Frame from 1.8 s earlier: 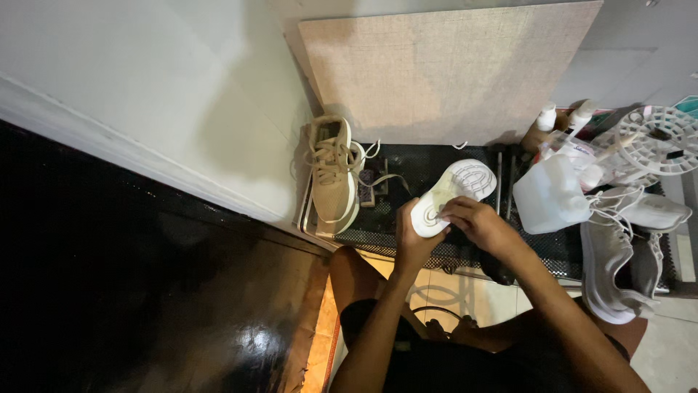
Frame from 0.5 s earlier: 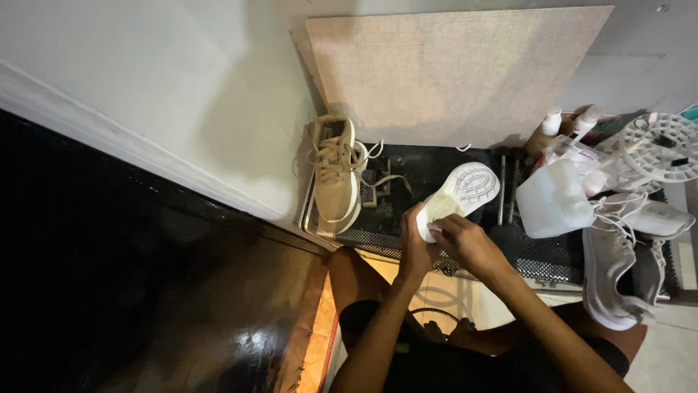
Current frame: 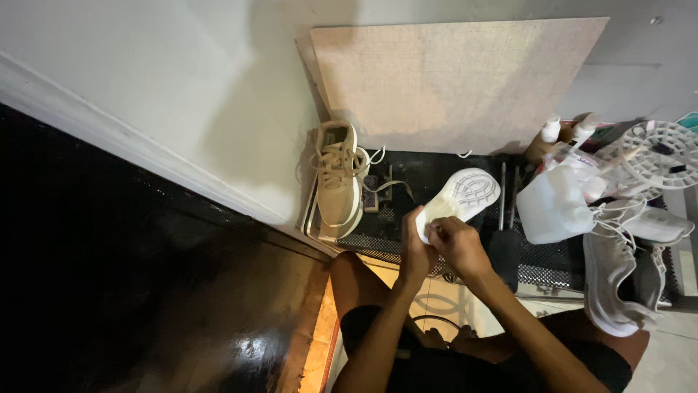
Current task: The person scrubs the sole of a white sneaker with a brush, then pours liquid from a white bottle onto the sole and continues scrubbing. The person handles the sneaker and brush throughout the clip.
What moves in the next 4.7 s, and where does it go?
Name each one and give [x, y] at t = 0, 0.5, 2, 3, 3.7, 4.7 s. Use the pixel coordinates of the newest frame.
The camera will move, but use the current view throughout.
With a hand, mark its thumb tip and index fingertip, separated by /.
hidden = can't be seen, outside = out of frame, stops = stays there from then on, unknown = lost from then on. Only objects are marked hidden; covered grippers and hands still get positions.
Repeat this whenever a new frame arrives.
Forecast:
left hand: [432, 239]/[422, 211] [453, 237]/[427, 209] stops
right hand: [430, 236]/[431, 227] [452, 237]/[444, 232] [450, 234]/[444, 235] [449, 236]/[442, 233] [439, 236]/[435, 239] [446, 233]/[439, 234]

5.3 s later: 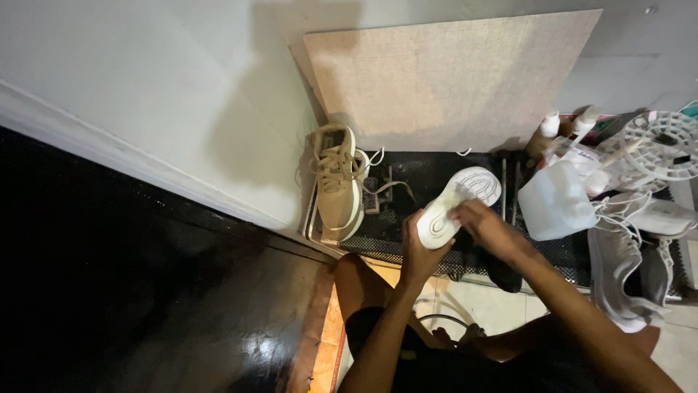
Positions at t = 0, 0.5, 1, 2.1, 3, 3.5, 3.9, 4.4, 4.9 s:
small scrubbing brush: [453, 216] [435, 233] [428, 230] [426, 223] [456, 201] [455, 200] [457, 199] stops
left hand: [453, 245]/[425, 213] [444, 242]/[424, 213] [441, 240]/[419, 213] [450, 241]/[422, 212] [443, 231]/[441, 178] [425, 179]/[447, 177] [434, 176]/[457, 176] [440, 175]/[458, 175] [440, 176]/[459, 176]
right hand: [459, 222]/[455, 222] [437, 238]/[433, 234] [425, 234]/[433, 232] [432, 235]/[430, 231] [455, 204]/[459, 201] [455, 203]/[459, 195] [462, 202]/[455, 195] [465, 200]/[459, 196] [468, 199]/[461, 191]

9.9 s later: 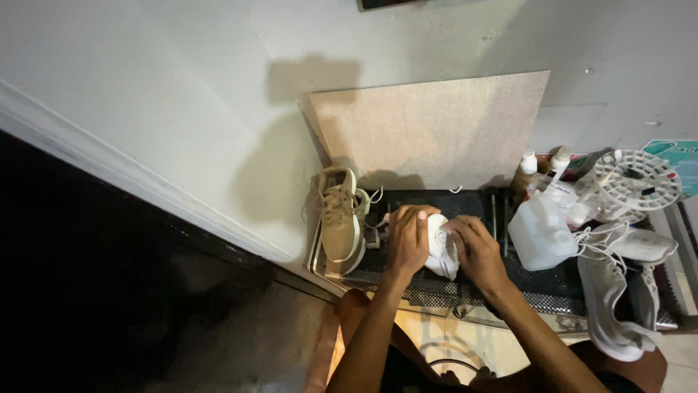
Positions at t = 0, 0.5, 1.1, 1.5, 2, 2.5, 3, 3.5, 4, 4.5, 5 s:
small scrubbing brush: [444, 229] [447, 231] [448, 232] [436, 233] [435, 241] [434, 240] [440, 246] [436, 242] [447, 247] [443, 246] [432, 243]
left hand: [421, 214]/[438, 215] [423, 215]/[441, 216] [415, 214]/[430, 212] [416, 216]/[431, 215] [414, 213]/[429, 213] [414, 213]/[430, 213] [409, 214]/[426, 214] [413, 215]/[430, 215] [405, 215]/[423, 213] stops
right hand: [452, 232]/[446, 228] [452, 232]/[446, 228] [451, 234]/[449, 229] [432, 238]/[434, 235] [433, 244]/[438, 241] [430, 247]/[433, 238] [440, 251]/[437, 243] [438, 248]/[431, 244] [451, 250]/[446, 247] [447, 249]/[439, 246] [436, 247]/[430, 244]

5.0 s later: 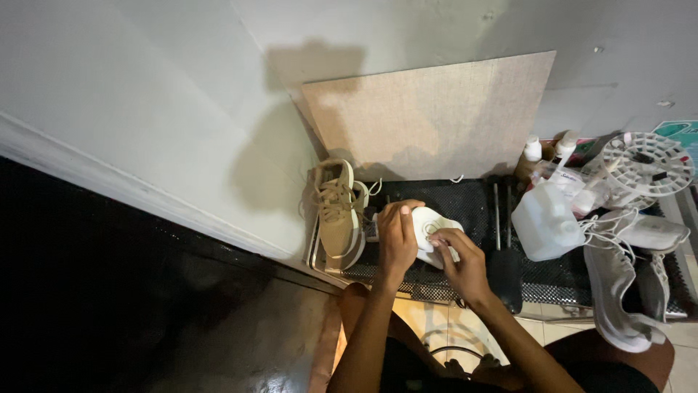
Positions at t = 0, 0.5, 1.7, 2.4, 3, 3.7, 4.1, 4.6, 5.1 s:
small scrubbing brush: [433, 238] [439, 239] [432, 241] [442, 232] [454, 229] [435, 227] [427, 231] [427, 234] [429, 238]
left hand: [405, 208]/[423, 207] [398, 209]/[419, 207] [420, 216]/[437, 215] [417, 211]/[433, 212] [388, 215]/[414, 208] [394, 216]/[419, 209] [396, 216]/[421, 210] stops
right hand: [437, 241]/[431, 239] [442, 241]/[436, 238] [427, 246]/[430, 238] [440, 237]/[442, 229] [448, 236]/[452, 222] [433, 235]/[436, 224] [424, 238]/[427, 229] [424, 242]/[429, 231] [425, 245]/[429, 242]

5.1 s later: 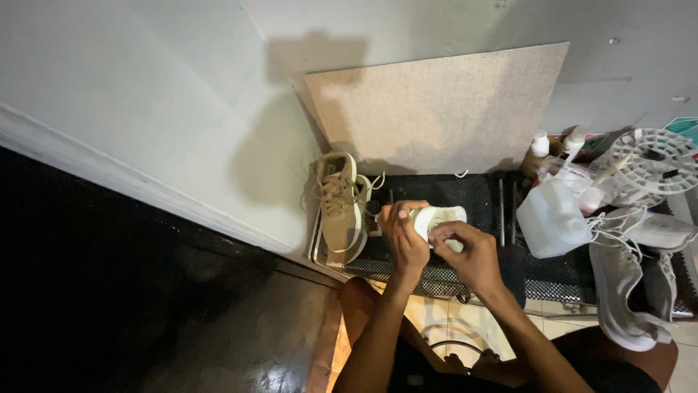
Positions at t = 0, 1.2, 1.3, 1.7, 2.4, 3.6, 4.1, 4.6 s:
small scrubbing brush: [433, 235] [439, 219] [435, 227] [438, 232] [440, 235] [458, 228] stops
left hand: [397, 214]/[426, 212] [411, 202]/[434, 204] [404, 202]/[427, 204] [407, 204]/[431, 209] [409, 204]/[432, 208] [373, 219]/[399, 212] [384, 237]/[407, 225] [435, 258]/[408, 233]
right hand: [429, 243]/[433, 239] [435, 220]/[442, 219] [431, 231]/[438, 231] [436, 242]/[441, 242] [438, 245]/[442, 246] [458, 232]/[455, 230] [460, 224]/[455, 221] [455, 224]/[451, 220]

